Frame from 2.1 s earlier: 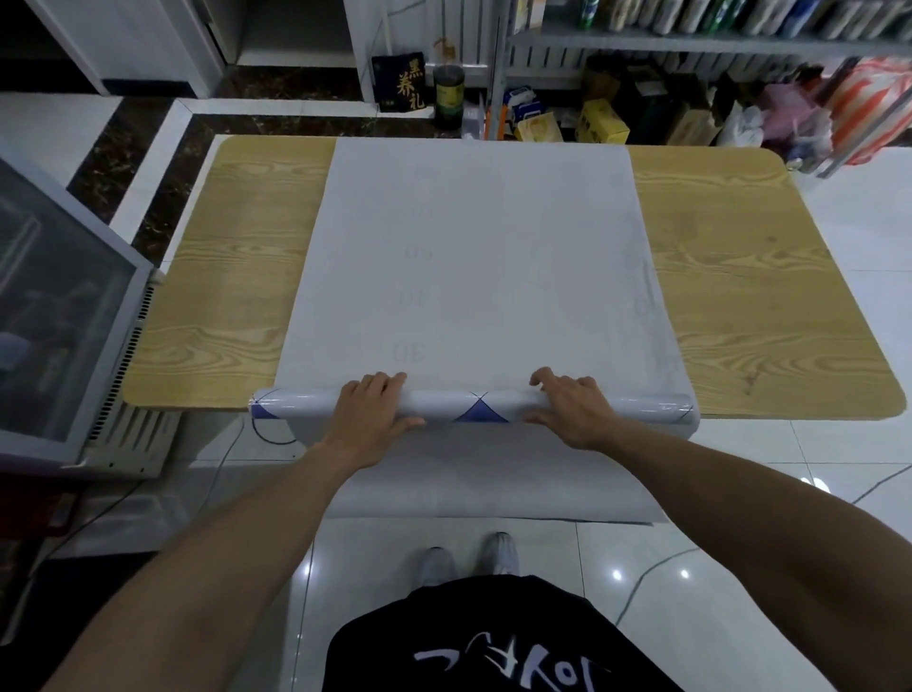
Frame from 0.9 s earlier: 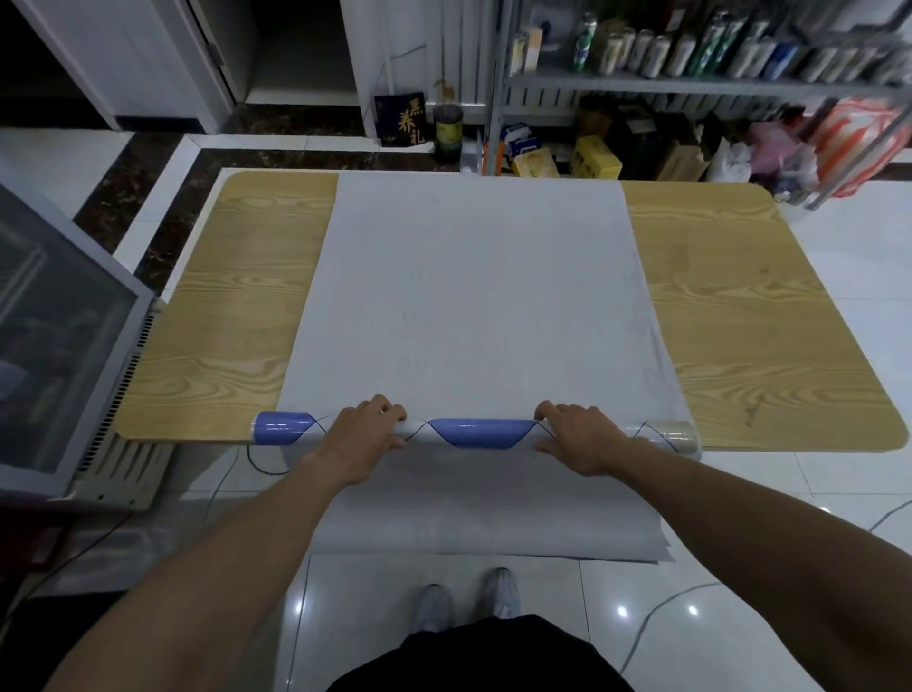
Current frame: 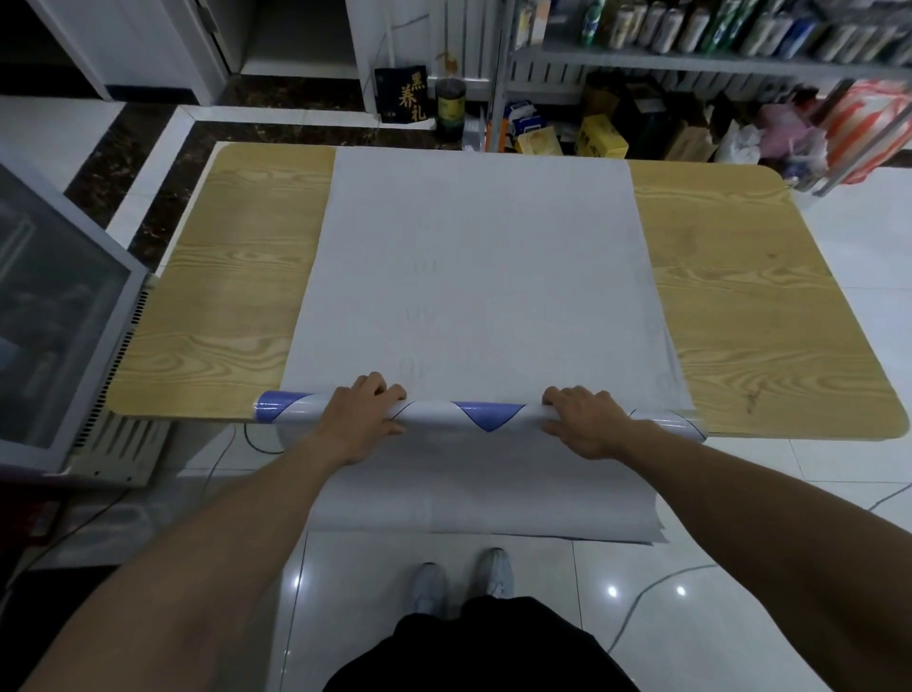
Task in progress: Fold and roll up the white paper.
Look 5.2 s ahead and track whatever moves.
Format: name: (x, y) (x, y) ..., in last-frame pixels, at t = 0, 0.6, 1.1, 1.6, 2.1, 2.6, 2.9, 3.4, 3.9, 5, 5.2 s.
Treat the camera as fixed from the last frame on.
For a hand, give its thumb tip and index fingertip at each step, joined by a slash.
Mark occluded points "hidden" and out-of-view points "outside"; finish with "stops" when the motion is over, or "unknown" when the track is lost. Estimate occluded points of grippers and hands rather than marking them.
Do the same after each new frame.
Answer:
white paper sheet with blue diamond pattern: (482, 300) (484, 292) (495, 288) (487, 278) (482, 278) (486, 292) (489, 308) (489, 339) (485, 359) (488, 366) (486, 369)
left hand: (407, 425)/(401, 397) (413, 405)/(408, 384) (414, 390)/(411, 371) (418, 393)/(415, 353) (415, 398)/(408, 364) (415, 407)/(407, 373) (421, 387)/(411, 364) (421, 383)/(407, 367) (416, 378)/(403, 372) (424, 389)/(413, 368) (424, 402)/(414, 373)
right hand: (539, 424)/(549, 403) (536, 427)/(543, 390) (539, 422)/(544, 384) (535, 400)/(548, 366) (535, 395)/(552, 369) (536, 395)/(551, 374) (539, 406)/(551, 372) (543, 394)/(553, 368) (546, 397)/(556, 369) (551, 408)/(558, 375) (553, 397)/(564, 379)

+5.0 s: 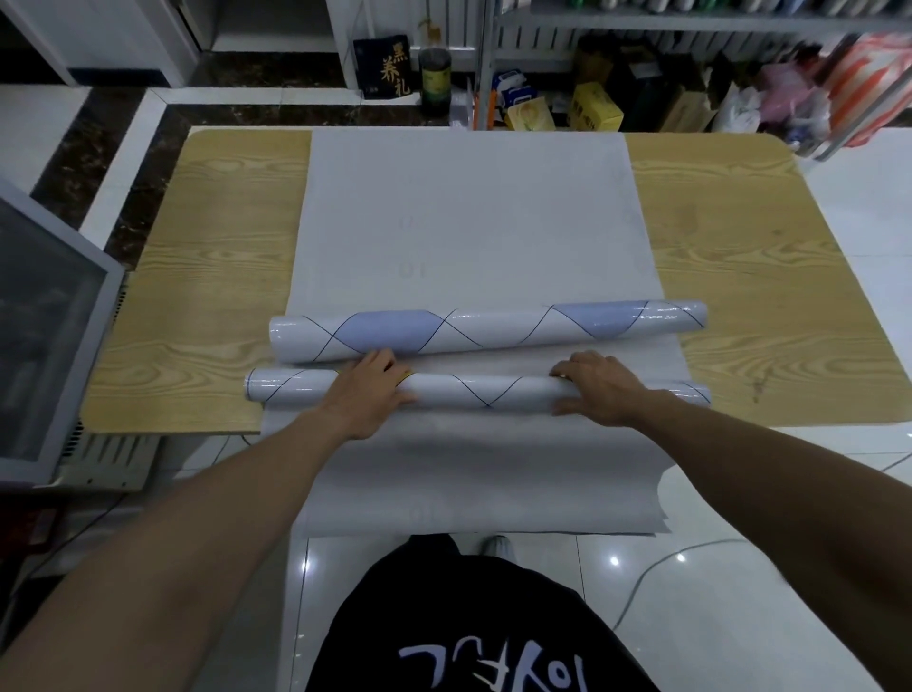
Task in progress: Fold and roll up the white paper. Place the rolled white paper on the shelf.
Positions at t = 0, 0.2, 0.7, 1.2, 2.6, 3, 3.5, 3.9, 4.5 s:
white paper sheet with blue diamond pattern: (482, 365) (480, 369) (474, 366) (476, 375) (487, 378) (485, 375) (493, 360) (639, 310) outside
left hand: (415, 393)/(403, 370) (416, 406)/(404, 375) (419, 398)/(405, 375) (416, 392)/(405, 371) (410, 373)/(401, 360) (415, 364)/(413, 335) (423, 347)/(426, 331) (566, 299)/(562, 263) outside
right hand: (550, 408)/(555, 371) (551, 396)/(562, 375) (547, 397)/(553, 367) (545, 400)/(550, 366) (552, 399)/(558, 364) (548, 391)/(546, 350) (525, 369)/(529, 346) (673, 324)/(679, 309) outside

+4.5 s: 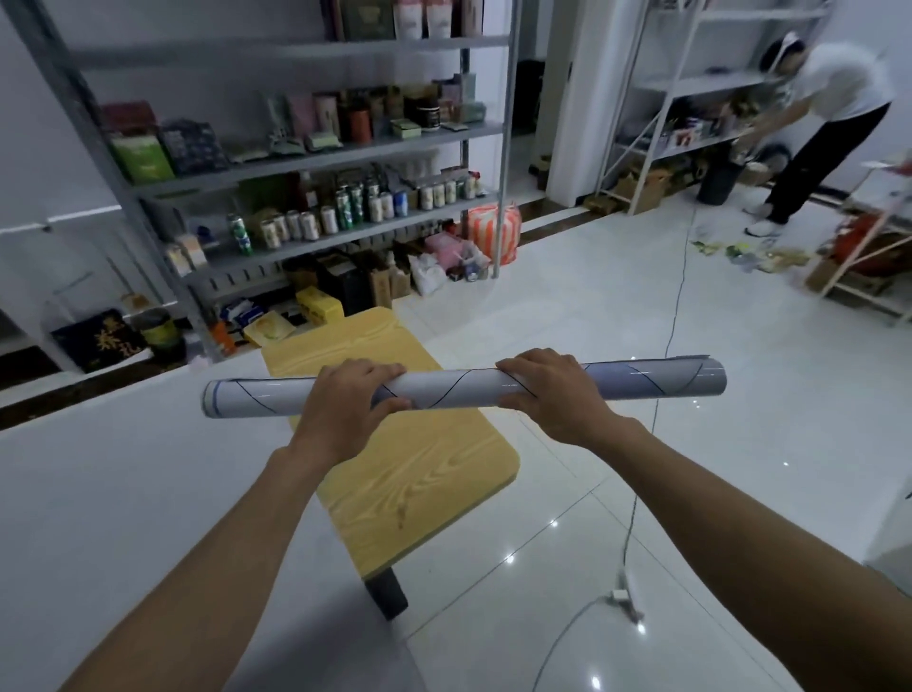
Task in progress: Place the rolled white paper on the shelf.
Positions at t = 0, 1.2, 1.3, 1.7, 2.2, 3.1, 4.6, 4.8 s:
white paper sheet with blue diamond pattern: (465, 388) (532, 226) (528, 223) (489, 207) (435, 181) (385, 133) (251, 17) (241, 15)
left hand: (406, 401)/(398, 368) (505, 232)/(492, 218) (501, 230)/(487, 217) (465, 214)/(455, 203) (416, 186)/(404, 180) (366, 137)/(354, 129) (226, 21)/(214, 7) (216, 17)/(204, 4)
right hand: (499, 392)/(498, 362) (556, 225)/(548, 212) (551, 222)/(543, 208) (509, 206)/(502, 194) (453, 179)/(446, 168) (398, 132)/(391, 122) (261, 19)/(255, 8) (249, 18)/(246, 9)

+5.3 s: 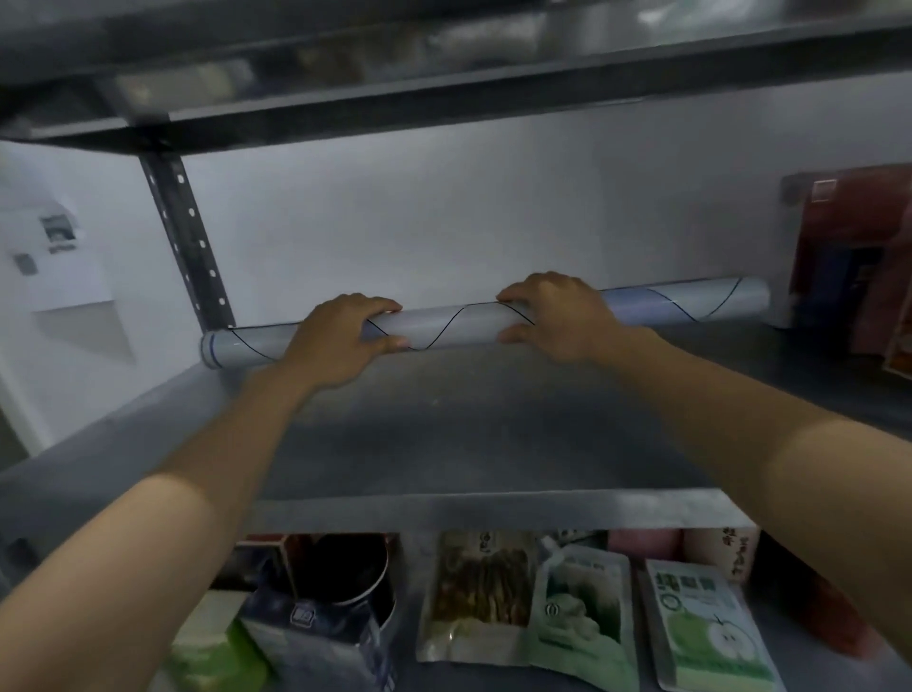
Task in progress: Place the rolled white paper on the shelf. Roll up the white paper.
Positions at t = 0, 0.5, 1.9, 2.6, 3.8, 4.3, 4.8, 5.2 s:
white paper sheet with blue diamond pattern: (479, 324) (441, 319) (440, 325) (439, 327) (612, 560) (612, 560) hidden hidden
left hand: (413, 340)/(398, 309) (401, 333)/(393, 311) (417, 329)/(411, 303) (427, 337)/(425, 307) outside unknown
right hand: (498, 332)/(498, 293) (464, 328)/(469, 301) (457, 339)/(468, 294) (464, 346)/(470, 307) outside unknown

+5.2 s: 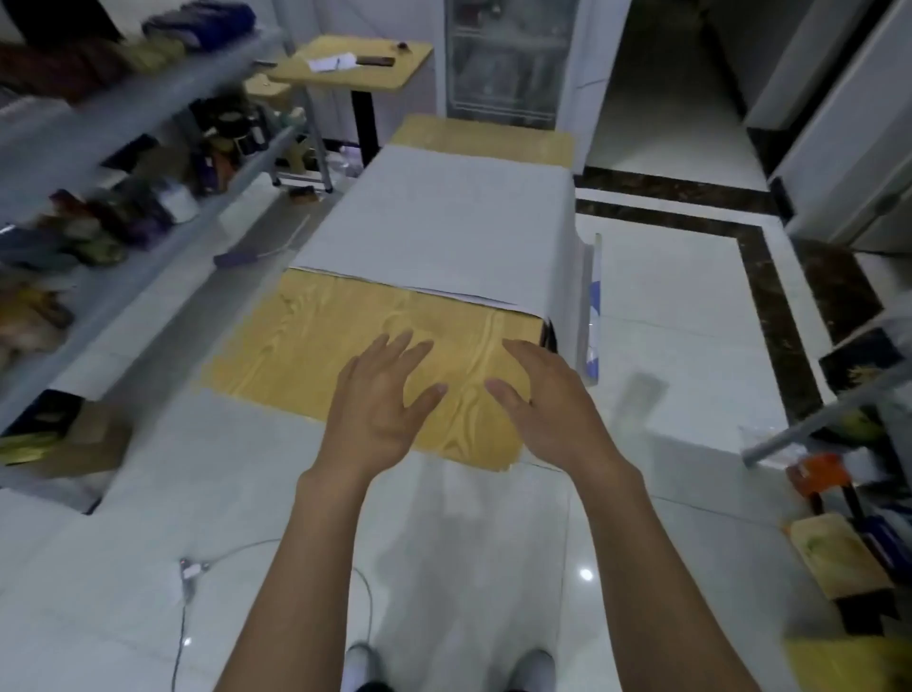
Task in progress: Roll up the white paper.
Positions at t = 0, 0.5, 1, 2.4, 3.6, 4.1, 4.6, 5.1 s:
white paper sheet with blue diamond pattern: (449, 228) (449, 228) (449, 228) (449, 228) (449, 228) (449, 228) (449, 228) (414, 268)
left hand: (447, 379)/(429, 340) (146, 349)/(139, 315) (130, 229)/(125, 210) (166, 97)/(175, 88) (295, 128)/(315, 128) (309, 169)/(329, 174) (323, 207)/(338, 212) (334, 224)/(344, 230)
right hand: (487, 375)/(504, 336) (206, 340)/(233, 304) (181, 225)/(209, 208) (180, 105)/(215, 100) (290, 142)/(309, 156) (301, 177)/(313, 191) (309, 212)/(319, 221) (320, 230)/(332, 237)

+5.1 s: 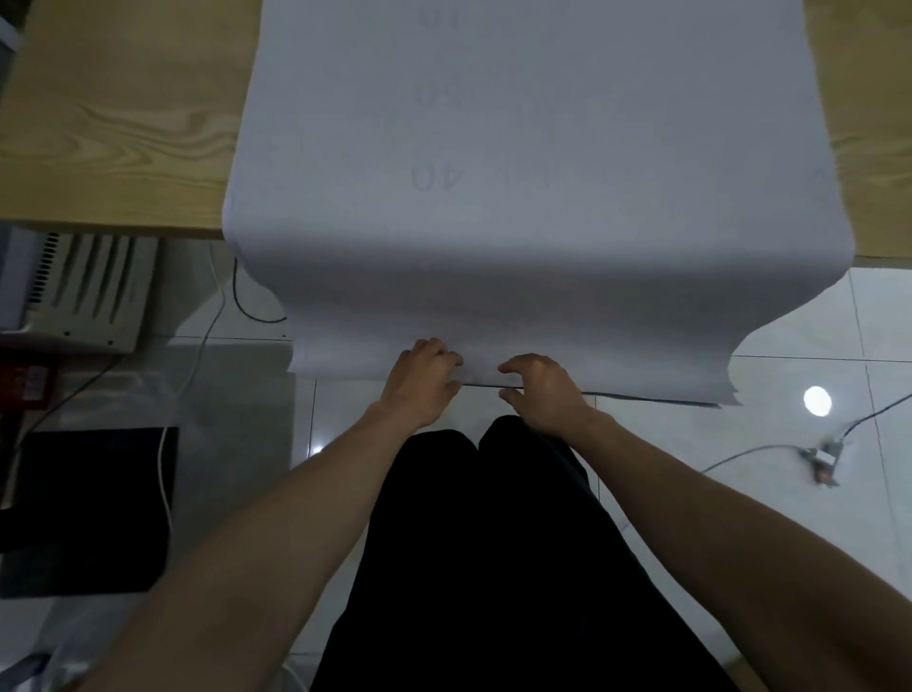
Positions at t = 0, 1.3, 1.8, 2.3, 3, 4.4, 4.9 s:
white paper sheet with blue diamond pattern: (534, 178) (534, 131) (535, 117) (534, 115) (536, 110) (529, 104) (529, 105)
left hand: (458, 376)/(459, 355) (458, 419)/(454, 402) (450, 412)/(443, 383) (442, 371)/(448, 361) (461, 379)/(455, 328) (440, 345)/(436, 328) (437, 345)/(429, 328)
right hand: (501, 391)/(500, 366) (496, 417)/(514, 415) (520, 395)/(522, 397) (525, 369)/(520, 369) (534, 368)/(540, 363) (538, 377)/(541, 331) (543, 376)/(553, 332)

